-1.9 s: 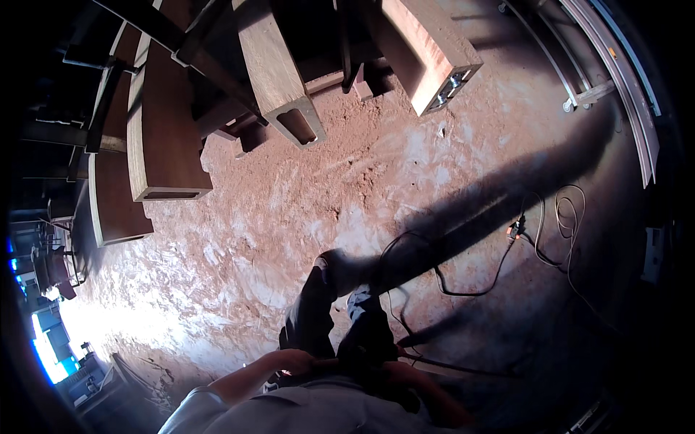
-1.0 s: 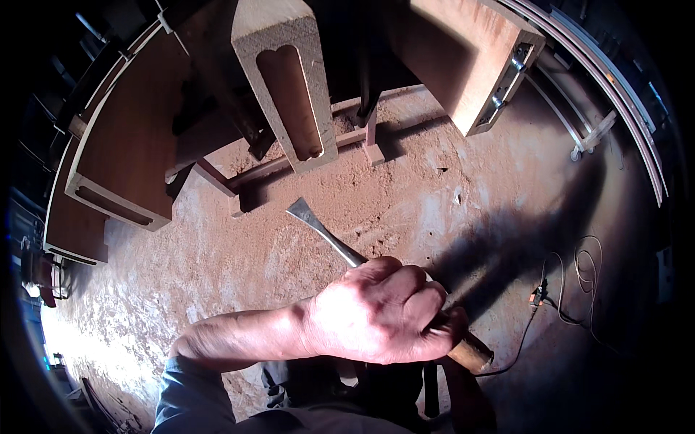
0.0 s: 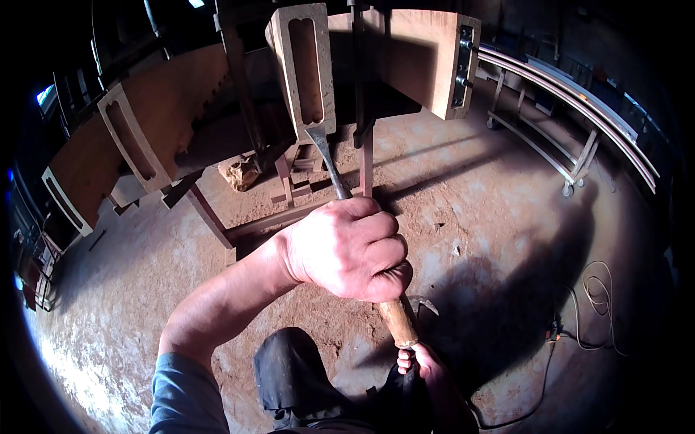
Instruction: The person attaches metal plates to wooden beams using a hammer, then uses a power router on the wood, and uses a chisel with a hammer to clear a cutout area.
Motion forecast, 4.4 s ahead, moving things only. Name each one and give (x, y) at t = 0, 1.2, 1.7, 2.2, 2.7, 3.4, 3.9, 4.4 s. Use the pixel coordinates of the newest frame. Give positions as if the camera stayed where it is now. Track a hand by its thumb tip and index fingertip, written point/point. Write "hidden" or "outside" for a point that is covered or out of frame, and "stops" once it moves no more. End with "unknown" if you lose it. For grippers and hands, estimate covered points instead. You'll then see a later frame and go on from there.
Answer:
wood-handled chisel: (364, 234) (387, 235) (373, 227) (367, 229) (364, 229) (347, 237) (350, 234) (356, 233)
left hand: (384, 268)/(386, 266) (415, 252)/(425, 254) (401, 246)/(404, 244) (388, 248)/(398, 250) (388, 249)/(395, 249) (380, 264)/(380, 260) (379, 258)/(382, 256) (381, 252)/(386, 252)

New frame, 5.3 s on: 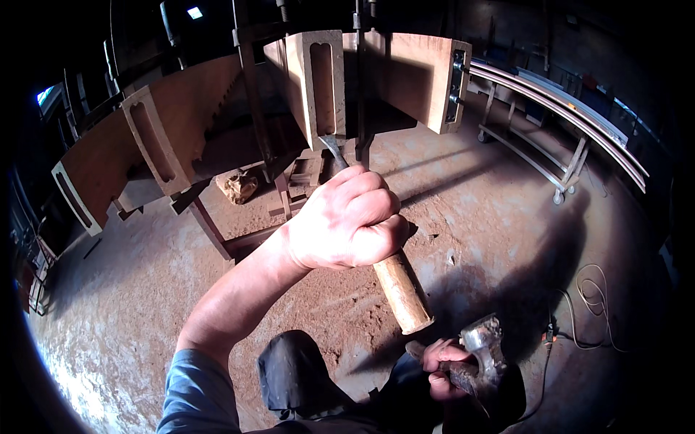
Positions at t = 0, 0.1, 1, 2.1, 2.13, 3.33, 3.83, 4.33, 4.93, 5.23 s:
wood-handled chisel: (371, 228) (377, 227) (393, 208) (334, 50) (335, 52) (339, 57) (334, 56) (334, 56) (331, 57) (372, 73)
metal claw hammer: (462, 369) (458, 372) (468, 358) (497, 325) (494, 324) (589, 142) (597, 130) (605, 116) (601, 180) (578, 182)
left hand: (394, 229)/(387, 228) (399, 226)/(390, 224) (410, 213)/(403, 203) (390, 26)/(365, 10) (392, 26)/(367, 10) (386, 34)/(360, 31) (378, 24)/(356, 24) (379, 25)/(356, 25) (369, 30)/(356, 23) (440, 83)/(413, 41)
right hand: (447, 351)/(457, 341) (424, 370)/(442, 356) (431, 372)/(447, 354) (470, 343)/(466, 340) (475, 339)/(467, 337) outside/(515, 22) outside outside (568, 93)/(569, 90) (556, 158)/(552, 123)

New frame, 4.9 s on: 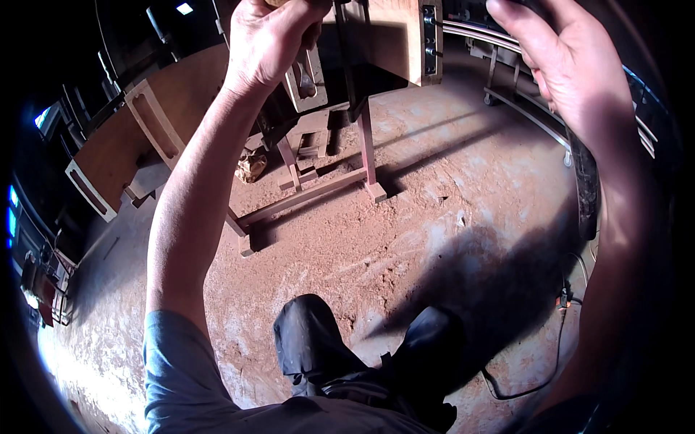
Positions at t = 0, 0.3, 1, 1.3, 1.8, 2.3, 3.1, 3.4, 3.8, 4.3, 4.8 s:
wood-handled chisel: (291, 27) (322, 32) (380, 146) (383, 142) (383, 137) (376, 136) (371, 144) (307, 30) (280, 32) (299, 23) (309, 14)
metal claw hammer: (565, 92) (551, 107) (532, 260) (531, 262) (523, 266) (499, 296) (484, 297) (507, 286) (504, 268) (526, 135) outside
left hand: outside (382, 28)/outside (408, 155)/(402, 146) (409, 149)/(404, 140) (409, 136)/(403, 122) (397, 136)/(381, 121) (398, 138)/(410, 121) (364, 24)/(325, 3) outside (327, 10)/(303, 3) (343, 10)/(333, 7)
right hand: (497, 6)/(510, 9) (517, 81)/(515, 53) (511, 278)/(517, 262) (511, 282)/(514, 267) (499, 285)/(503, 252) (472, 345)/(463, 271) (466, 335)/(454, 279) (497, 318)/(479, 270) (496, 277)/(481, 260) (510, 129)/(509, 94) outside

